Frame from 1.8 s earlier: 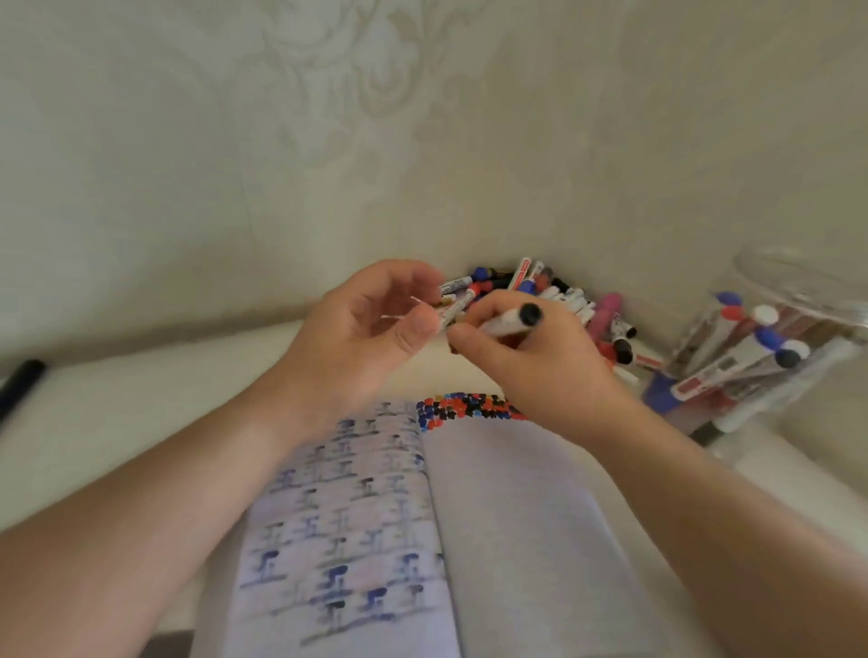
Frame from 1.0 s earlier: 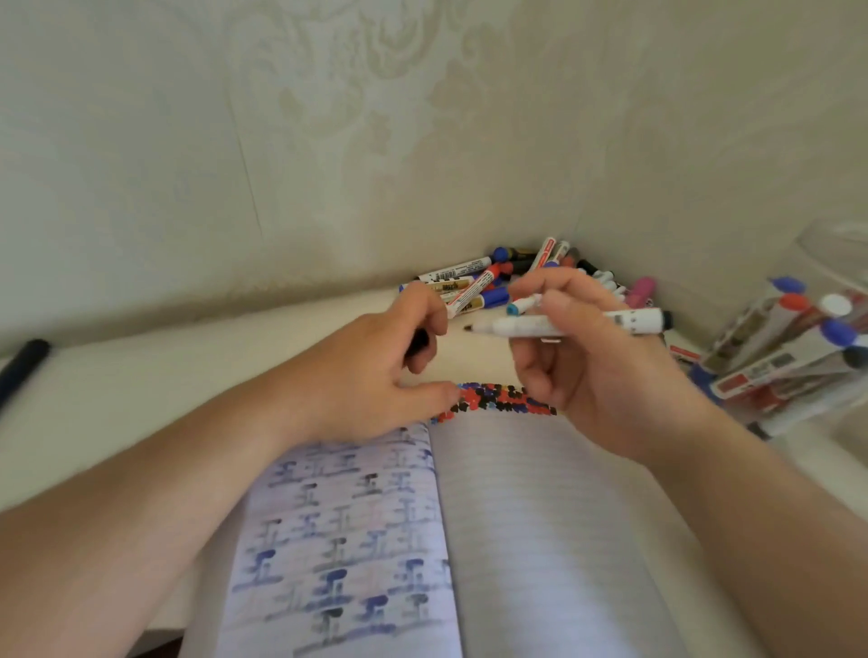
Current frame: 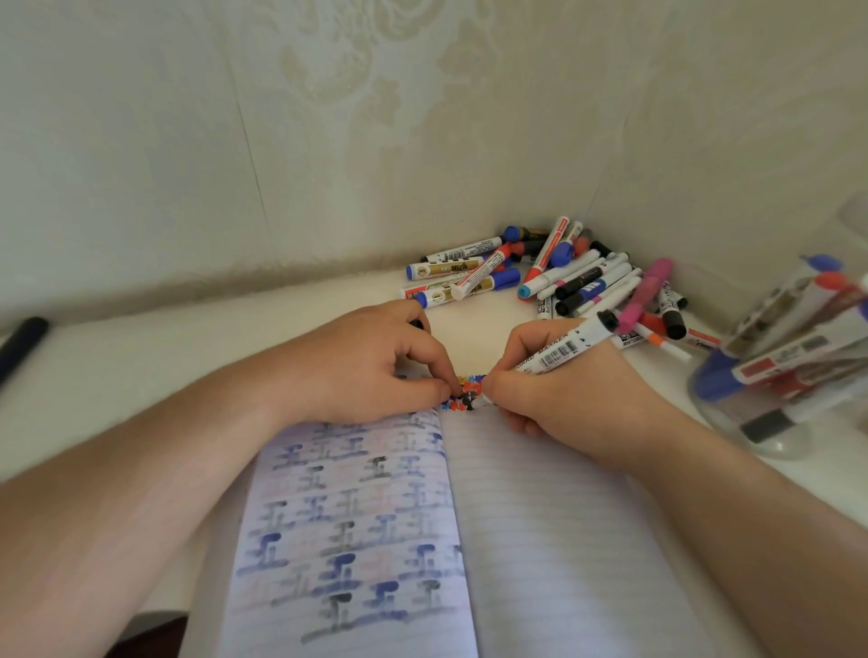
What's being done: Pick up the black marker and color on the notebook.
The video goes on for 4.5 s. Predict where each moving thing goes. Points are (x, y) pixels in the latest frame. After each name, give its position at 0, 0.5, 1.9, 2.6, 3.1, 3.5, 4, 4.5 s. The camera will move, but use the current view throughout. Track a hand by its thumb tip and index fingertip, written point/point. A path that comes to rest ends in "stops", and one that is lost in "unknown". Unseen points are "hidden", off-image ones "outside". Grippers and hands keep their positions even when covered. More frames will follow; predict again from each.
black whiteboard marker: (553, 355) (555, 356) (550, 311) (499, 293) (498, 292) (492, 308) (765, 139) outside
blue marker with gold label: (468, 288) (468, 288) (468, 288) (468, 288) (468, 288) (468, 288) (468, 288) (468, 310)
left hand: (455, 388)/(476, 382) (454, 388)/(472, 384) (446, 336)/(462, 296) (413, 268)/(426, 289) (409, 264)/(424, 285) (412, 274)/(389, 291) (448, 318)/(456, 300) (439, 323)/(460, 297)
right hand: (487, 383)/(503, 392) (493, 384)/(510, 395) (573, 299)/(506, 304) (548, 288)/(537, 300) (540, 283)/(549, 315) (536, 292)/(552, 326) (803, 120)/outside outside

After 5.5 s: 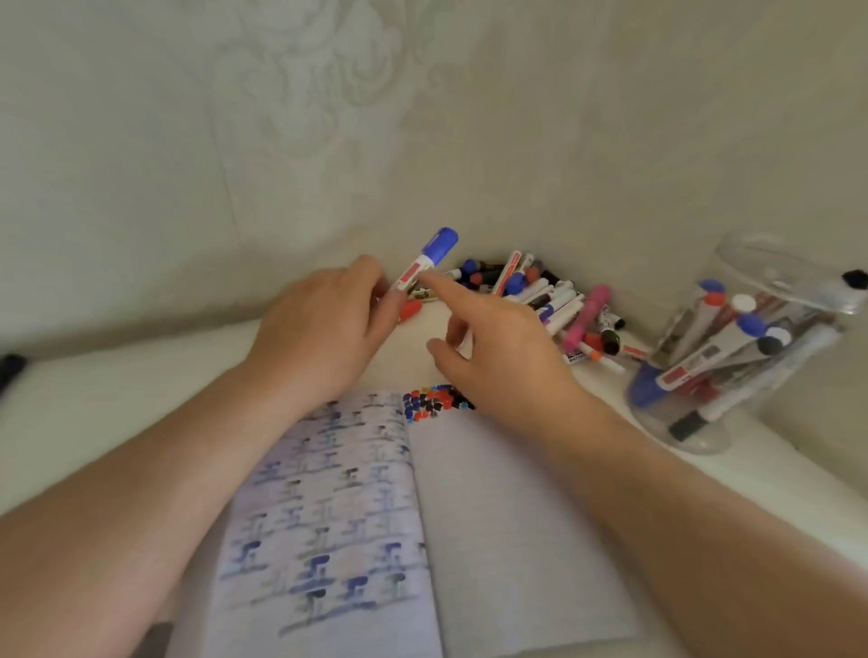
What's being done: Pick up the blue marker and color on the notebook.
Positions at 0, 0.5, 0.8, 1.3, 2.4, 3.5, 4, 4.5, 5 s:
blue marker with gold label: (412, 271) (507, 301) (475, 325) (476, 329) (539, 339) (508, 362) (503, 366) (515, 356) (522, 330)
left hand: (406, 293)/(379, 301) (449, 354)/(451, 298) (451, 355)/(429, 343) (452, 356)/(442, 353) (400, 382)/(408, 360) (415, 416)/(422, 391) (412, 417)/(421, 392) (413, 414)/(429, 389) (423, 367)/(442, 335)
right hand: (433, 341)/(420, 269) (473, 293)/(485, 313) (431, 317)/(459, 343) (439, 322)/(471, 341) (457, 360)/(481, 364) (455, 387)/(486, 391) (451, 387)/(485, 395) (453, 372)/(494, 382) (478, 341)/(486, 334)

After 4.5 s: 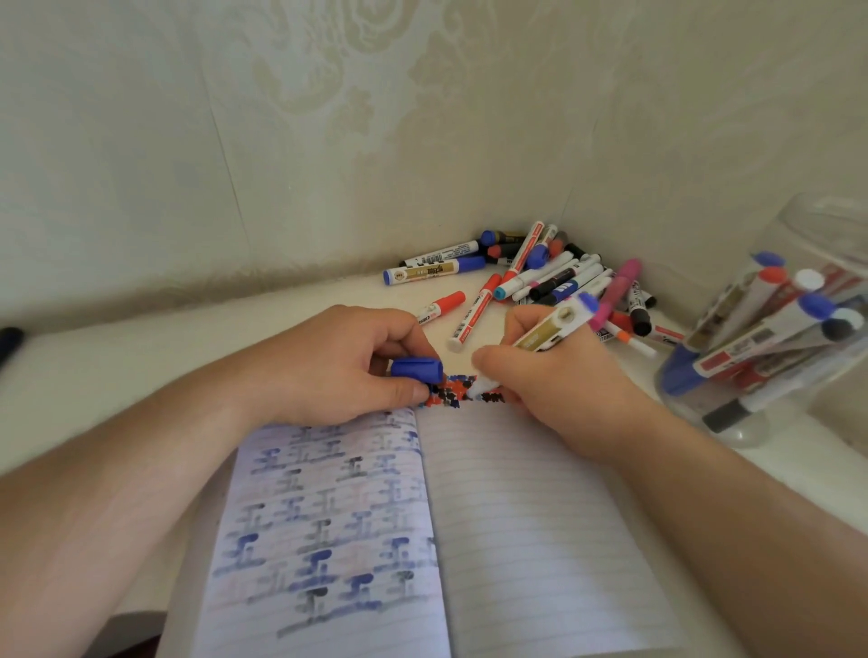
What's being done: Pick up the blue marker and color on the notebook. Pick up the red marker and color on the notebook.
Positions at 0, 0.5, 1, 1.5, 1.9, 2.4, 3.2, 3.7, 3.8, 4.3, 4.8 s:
blue marker with gold label: (540, 338) (550, 309) (494, 310) (476, 319) (484, 312) outside (843, 298) stops
red marker: (430, 312) (430, 312) (430, 312) (430, 312) (423, 317) (417, 321) (460, 333) (498, 314) (501, 322) (512, 327) (566, 285)
left hand: (425, 398)/(442, 371) (436, 348)/(457, 313) (429, 325)/(432, 301) (405, 300)/(421, 318) (421, 302)/(440, 294) (411, 335)/(421, 306) (416, 319)/(444, 300) (457, 340)/(467, 295) (462, 344)/(475, 302) (470, 344)/(462, 343) (420, 342)/(408, 305)
right hand: (469, 353)/(515, 365) (497, 320)/(507, 312) (527, 295)/(473, 300) (475, 332)/(488, 324) (485, 314)/(491, 305) outside (518, 315)/(520, 296) (471, 302)/(495, 323) (474, 299)/(498, 321) (473, 310)/(510, 330) (534, 254)/(533, 272)

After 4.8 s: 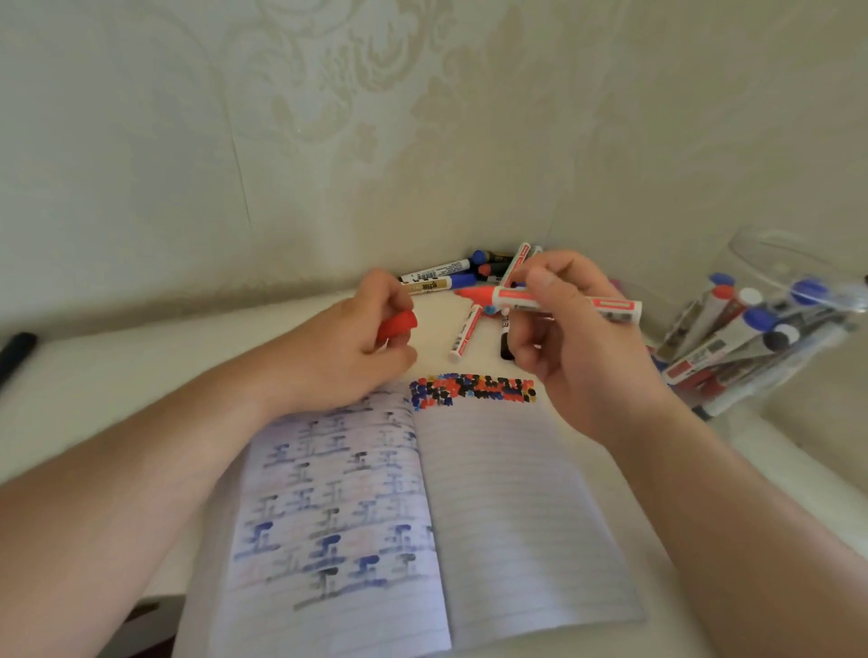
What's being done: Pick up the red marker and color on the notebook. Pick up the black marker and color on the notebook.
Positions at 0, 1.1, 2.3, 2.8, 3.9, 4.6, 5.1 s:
red marker: (549, 301) (536, 366) (539, 367) (559, 341) (491, 343) (775, 234) (842, 273)
left hand: (419, 352)/(409, 318) (425, 354)/(442, 361) (424, 352)/(442, 361) (428, 363)/(432, 364) (433, 347)/(429, 348) (471, 367)/(483, 340) (419, 344)/(422, 338)
right hand: (523, 274)/(521, 290) (482, 383)/(505, 392) (484, 382)/(506, 393) (501, 340)/(526, 343) (532, 311)/(525, 333) outside outside/(859, 217)

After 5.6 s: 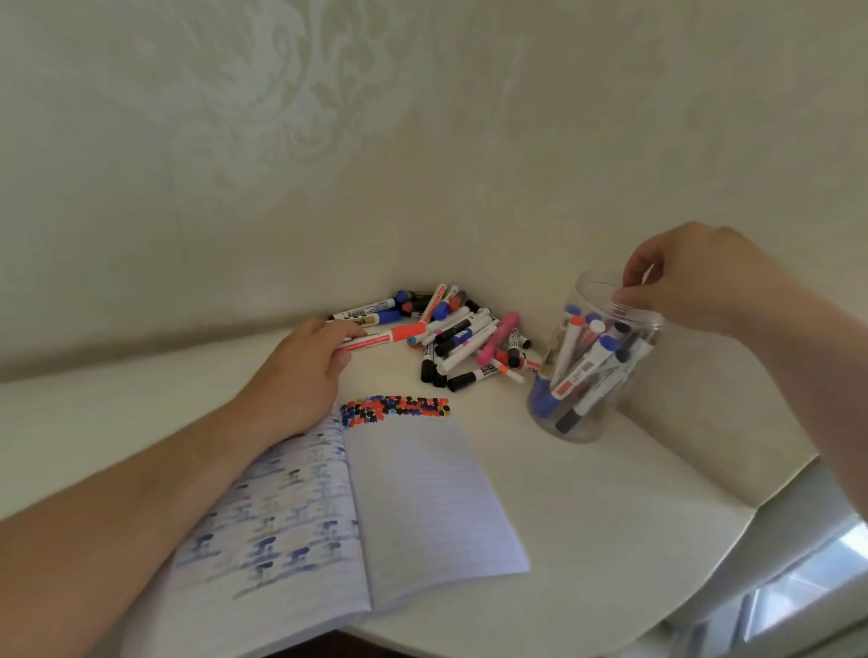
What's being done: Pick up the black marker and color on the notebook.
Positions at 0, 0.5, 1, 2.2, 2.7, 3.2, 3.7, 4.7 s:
red marker: (380, 338) (384, 341) (390, 347) (395, 366) (408, 336) (421, 350) (441, 355) (441, 382)
clear plastic jar of markers: (597, 358) (597, 358) (643, 397) (618, 367) stops
left hand: (343, 349)/(363, 330) (352, 352)/(371, 336) (355, 356)/(375, 339) (365, 362)/(389, 354) (387, 371)/(392, 333) (395, 371)/(377, 375) (374, 422)/(381, 388) (384, 447)/(388, 404)
right hand: (614, 295)/(633, 295) (572, 328)/(563, 253) (633, 438)/(645, 354) (427, 341)/(428, 324) (386, 336)/(398, 343) (384, 353)/(412, 368) (412, 356)/(423, 368) (406, 399)/(425, 405)

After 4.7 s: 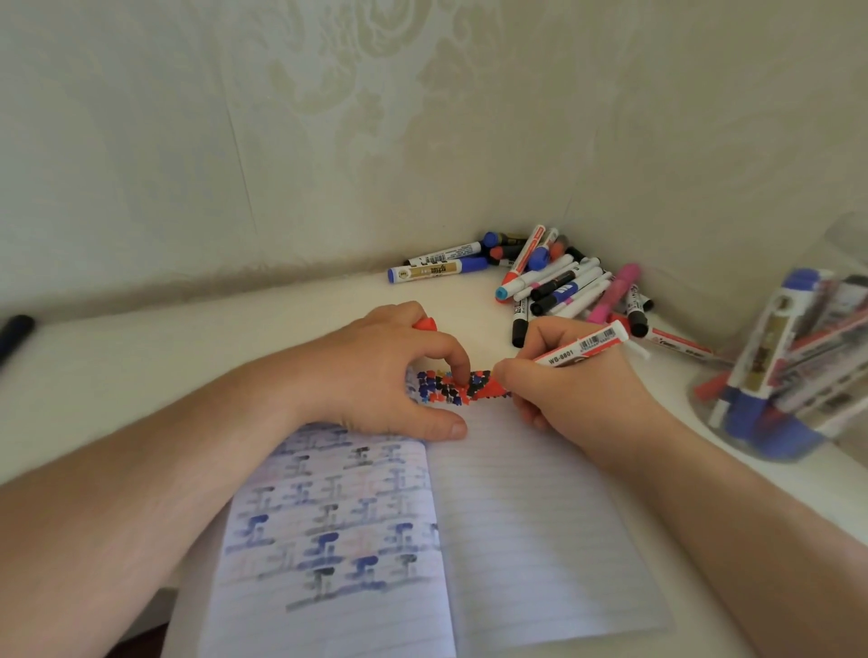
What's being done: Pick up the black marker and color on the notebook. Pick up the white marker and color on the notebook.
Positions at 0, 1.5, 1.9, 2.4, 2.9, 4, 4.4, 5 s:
red marker: (559, 358) (544, 317) (506, 320) (503, 323) (657, 364) hidden hidden hidden
white marker with black cap: hidden hidden hidden hidden hidden (609, 346) (611, 326) (552, 282)
open lined notebook: (434, 505) (434, 505) (434, 505) (434, 505) (451, 509) (495, 505) stops
left hand: (470, 429)/(474, 374) (437, 330)/(462, 307) (429, 312)/(456, 306) (435, 300)/(456, 312) (390, 498)/(459, 370) (599, 355)/(577, 331) (562, 292)/(543, 303) (492, 315)/(488, 331)
right hand: (499, 370)/(524, 381) (573, 307)/(513, 308) (532, 310)/(530, 320) (515, 319)/(513, 323) (677, 345)/(713, 335) outside (749, 313)/(719, 311) (557, 247)/(557, 284)

